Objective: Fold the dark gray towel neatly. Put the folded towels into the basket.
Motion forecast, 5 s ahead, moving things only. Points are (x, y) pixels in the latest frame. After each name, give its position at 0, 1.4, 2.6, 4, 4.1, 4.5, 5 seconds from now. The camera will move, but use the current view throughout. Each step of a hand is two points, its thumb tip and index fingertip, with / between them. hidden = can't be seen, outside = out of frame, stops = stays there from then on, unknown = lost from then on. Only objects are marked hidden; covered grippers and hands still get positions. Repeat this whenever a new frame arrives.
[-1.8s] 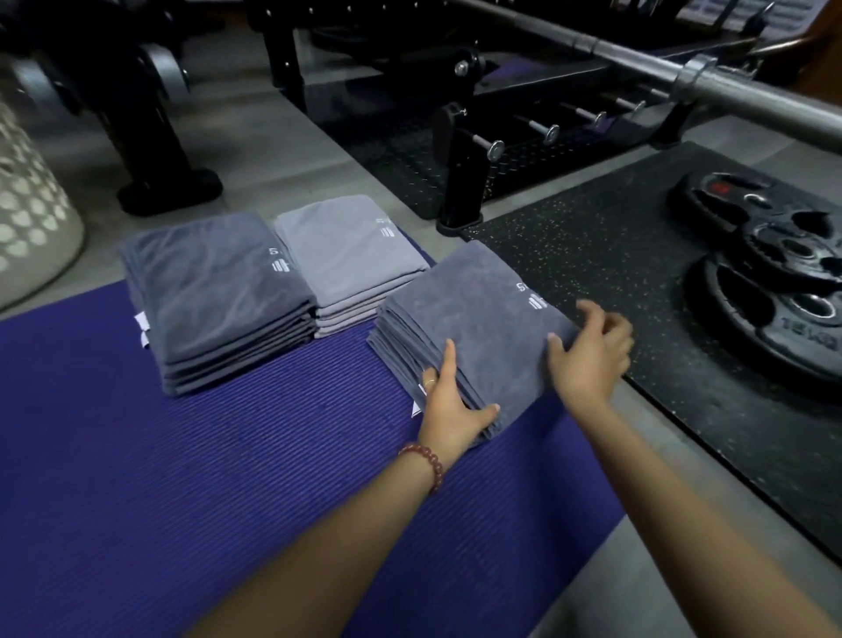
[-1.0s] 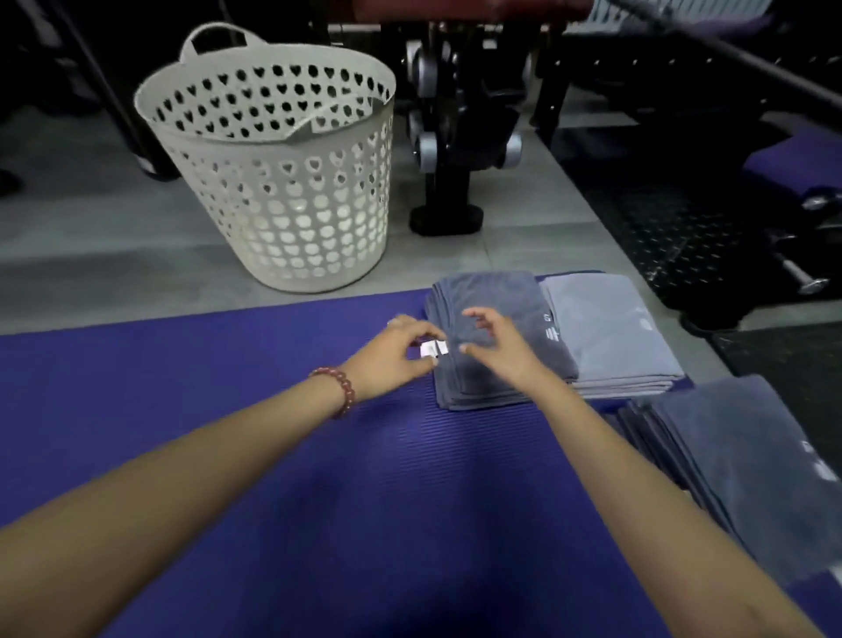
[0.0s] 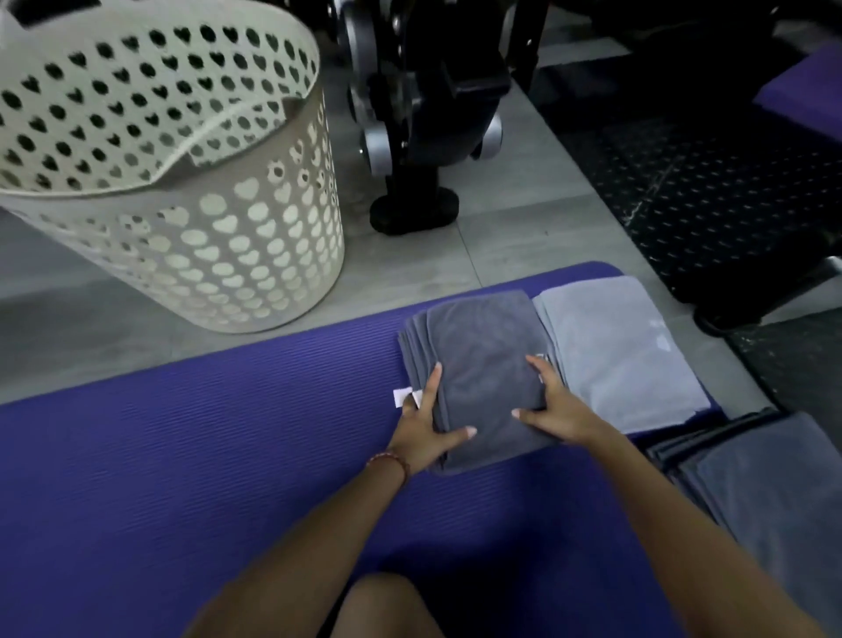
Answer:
dark gray folded towel stack: (484, 378) (449, 396) (350, 137) (95, 183) (123, 169) (217, 159) (247, 202)
left hand: (476, 427)/(437, 358) (424, 428)/(394, 365) (40, 23)/outside outside outside (111, 101)/(94, 65) (109, 166)/(132, 150)
right hand: (514, 414)/(526, 357) (479, 422)/(490, 388) (380, 119)/outside (53, 132)/(81, 97) (82, 112)/(113, 80) (210, 116)/(217, 82) (210, 111)/(202, 98)

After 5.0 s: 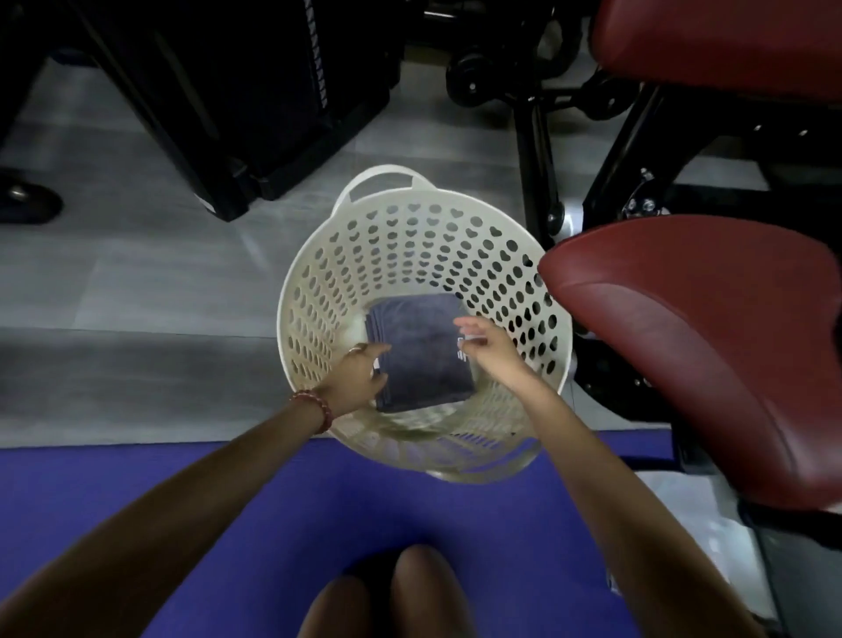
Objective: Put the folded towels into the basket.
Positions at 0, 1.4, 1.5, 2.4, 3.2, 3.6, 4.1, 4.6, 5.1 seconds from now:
light gray folded towel stack: (697, 533) (697, 533) (670, 542) (728, 604) (487, 379) (442, 326) (433, 378) stops
left hand: (379, 377)/(385, 346) (665, 580)/(670, 543) (660, 579)/(661, 536) (702, 625)/(741, 594) (445, 440)/(489, 370) (420, 374)/(435, 305) (447, 391)/(461, 371) (616, 629)/outside outside
right hand: (461, 347)/(452, 324) (704, 582)/(715, 543) (698, 577)/(714, 542) outside (517, 453)/(546, 387) (475, 362)/(491, 304) (511, 372)/(497, 357) (654, 623)/(647, 622) outside

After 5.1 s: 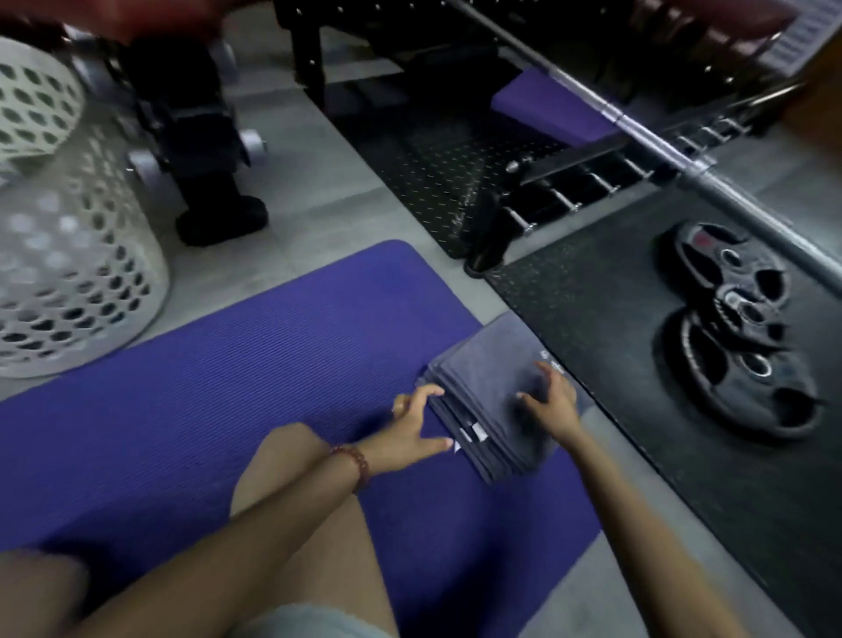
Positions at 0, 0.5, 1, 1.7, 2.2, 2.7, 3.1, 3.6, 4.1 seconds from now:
dark gray folded towel stack: (500, 392) (496, 390) (491, 392) (469, 391) (462, 387) (353, 353) outside outside outside
left hand: (450, 444)/(441, 396) (515, 417)/(453, 397) (487, 408)/(438, 376) (436, 403)/(442, 354) (436, 390)/(437, 351) (306, 379)/(302, 317) outside outside outside
right hand: (512, 398)/(538, 371) (517, 410)/(544, 352) (514, 409)/(544, 362) (485, 420)/(502, 390) (486, 409)/(493, 384) (387, 389)/(402, 336) outside outside outside

